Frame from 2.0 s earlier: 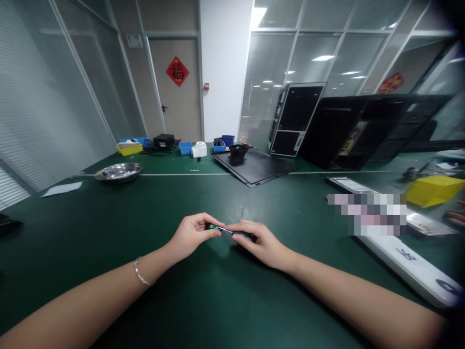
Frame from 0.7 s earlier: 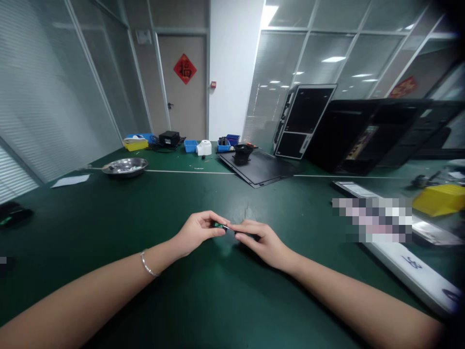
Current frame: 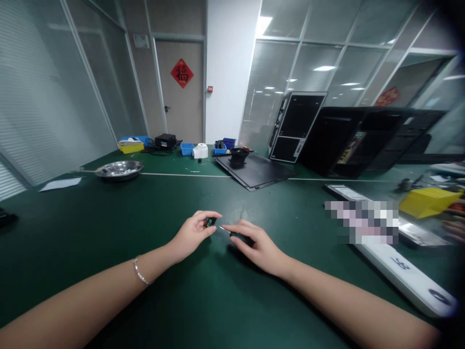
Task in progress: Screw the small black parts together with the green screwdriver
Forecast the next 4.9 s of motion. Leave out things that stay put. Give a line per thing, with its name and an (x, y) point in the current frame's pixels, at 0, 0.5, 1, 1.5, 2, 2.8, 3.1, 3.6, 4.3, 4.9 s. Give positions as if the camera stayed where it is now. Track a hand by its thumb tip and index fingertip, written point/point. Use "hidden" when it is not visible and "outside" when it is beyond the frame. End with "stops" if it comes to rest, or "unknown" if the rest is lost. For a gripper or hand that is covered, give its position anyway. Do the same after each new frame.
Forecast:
small black plastic part: (211, 221) (214, 223) (216, 227) (212, 227) (220, 243) (220, 235) stops
small green circuit board: (211, 222) (214, 224) (214, 226) (211, 226) (226, 244) (227, 242) (228, 243) (228, 234) (225, 238) (226, 238)
left hand: (217, 228)/(222, 217) (216, 226)/(221, 221) (220, 230)/(221, 224) (220, 232)/(223, 229) (228, 250)/(230, 237) (223, 243)/(228, 234) (222, 244)/(227, 232) (225, 248)/(230, 232) (226, 250)/(227, 237) (227, 248)/(230, 234)
right hand: (232, 238)/(221, 227) (233, 235)/(222, 225) (234, 236)/(221, 228) (235, 230)/(224, 222) (236, 229)/(226, 223) (232, 249)/(227, 236) (231, 249)/(229, 237) (228, 242)/(230, 231) (226, 244)/(225, 235) (227, 243)/(228, 235)

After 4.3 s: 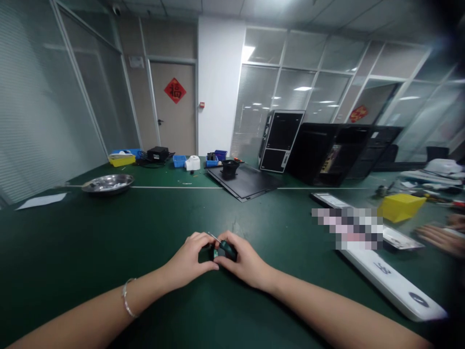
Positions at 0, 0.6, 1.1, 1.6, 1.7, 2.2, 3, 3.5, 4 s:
green screwdriver: (225, 246) (227, 248) (227, 247) (227, 252) (226, 254) (247, 236) (224, 251) stops
small black plastic part: (211, 252) (211, 254) (213, 252) (215, 248) (214, 248) (210, 241) (205, 236) stops
left hand: (217, 267)/(218, 252) (218, 265)/(221, 249) (219, 263)/(220, 249) (219, 258)/(221, 242) (220, 257)/(221, 244) (214, 245)/(216, 236) (208, 234)/(212, 228) (206, 231)/(212, 229) (208, 235)/(215, 233)
right hand: (217, 260)/(216, 250) (218, 259)/(218, 250) (220, 259)/(217, 249) (221, 257)/(218, 254) (220, 259)/(217, 255) (243, 222)/(240, 230) (217, 250)/(216, 256) stops

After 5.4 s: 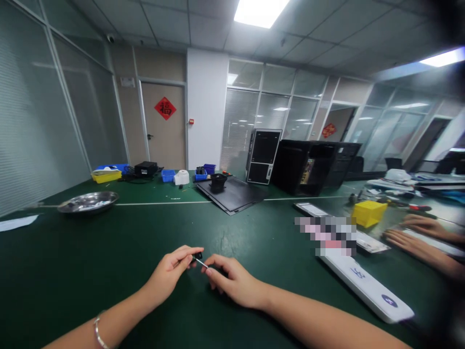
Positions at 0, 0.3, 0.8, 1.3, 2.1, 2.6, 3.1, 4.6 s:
small green circuit board: hidden (193, 256) (190, 255) (194, 256) (194, 261) (191, 250) (201, 263) (192, 258)
left hand: (196, 254)/(206, 251) (198, 259)/(205, 249) (195, 258)/(203, 252) (197, 261)/(203, 256) (198, 266)/(204, 260) (196, 253)/(200, 246) (204, 269)/(207, 252) (198, 262)/(198, 255)

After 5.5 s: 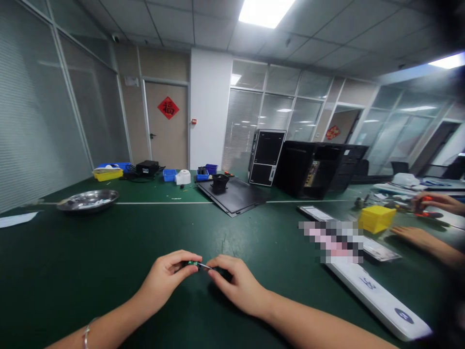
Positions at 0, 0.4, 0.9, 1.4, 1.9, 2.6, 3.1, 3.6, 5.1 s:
green screwdriver: (217, 270) (217, 267) (222, 260) (215, 268) (227, 253) (219, 265) (217, 268) (218, 265) (231, 266)
small black plastic part: (191, 264) (195, 263) (196, 272) (197, 282) (198, 262) (200, 272) (200, 274) (201, 276) (197, 278)
small green circuit board: (192, 264) (196, 268) (201, 273) (205, 279) (213, 258) (205, 271) (205, 273) (203, 273) (197, 278)
left hand: (197, 267)/(202, 261) (197, 262)/(201, 256) (203, 280)/(214, 288) (205, 293)/(195, 280) (205, 273)/(202, 259) (207, 285)/(205, 265) (206, 271)/(206, 266) stops
right hand: (210, 272)/(203, 273) (212, 268)/(204, 269) (215, 259)/(208, 261) (212, 286)/(207, 270) (212, 269)/(216, 257) (207, 280)/(207, 268) (206, 280)/(206, 270) (209, 273)/(208, 264) (217, 261)/(226, 282)

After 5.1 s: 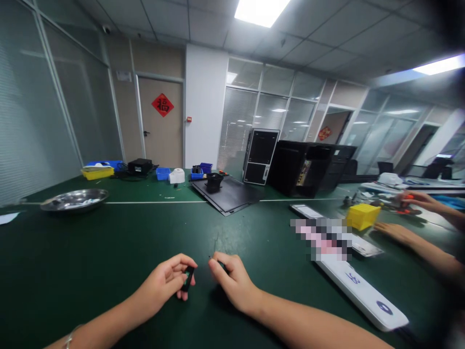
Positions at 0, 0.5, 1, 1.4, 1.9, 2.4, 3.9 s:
green screwdriver: (222, 266) (220, 270) (226, 272) (218, 298) (217, 289) (208, 273) (209, 270)
left hand: (195, 275)/(197, 270) (195, 274)/(197, 269) (195, 274)/(198, 270) (195, 282)/(198, 266) (193, 285)/(199, 267) (188, 293)/(191, 275) unknown
right hand: (208, 261)/(216, 281) (205, 266)/(213, 284) (208, 271)/(215, 292) (201, 302)/(209, 311) (201, 296)/(209, 303) (198, 281)/(194, 278) (202, 282)/(202, 275)

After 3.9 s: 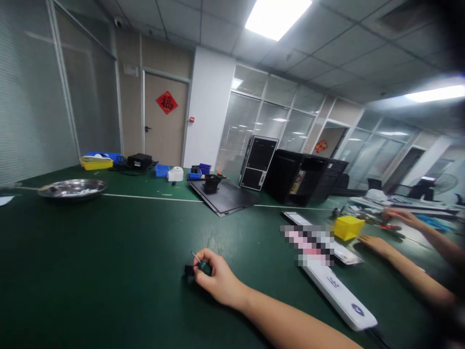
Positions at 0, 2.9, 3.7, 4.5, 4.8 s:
green screwdriver: (203, 265) (205, 261) (212, 254) (209, 256) (208, 257)
small black plastic part: (189, 271) (189, 268) (190, 241) (188, 247) (189, 249)
right hand: (197, 275)/(197, 268) (196, 268)/(197, 266) (210, 239)/(204, 251) (204, 256)/(195, 253) (203, 257)/(194, 253)

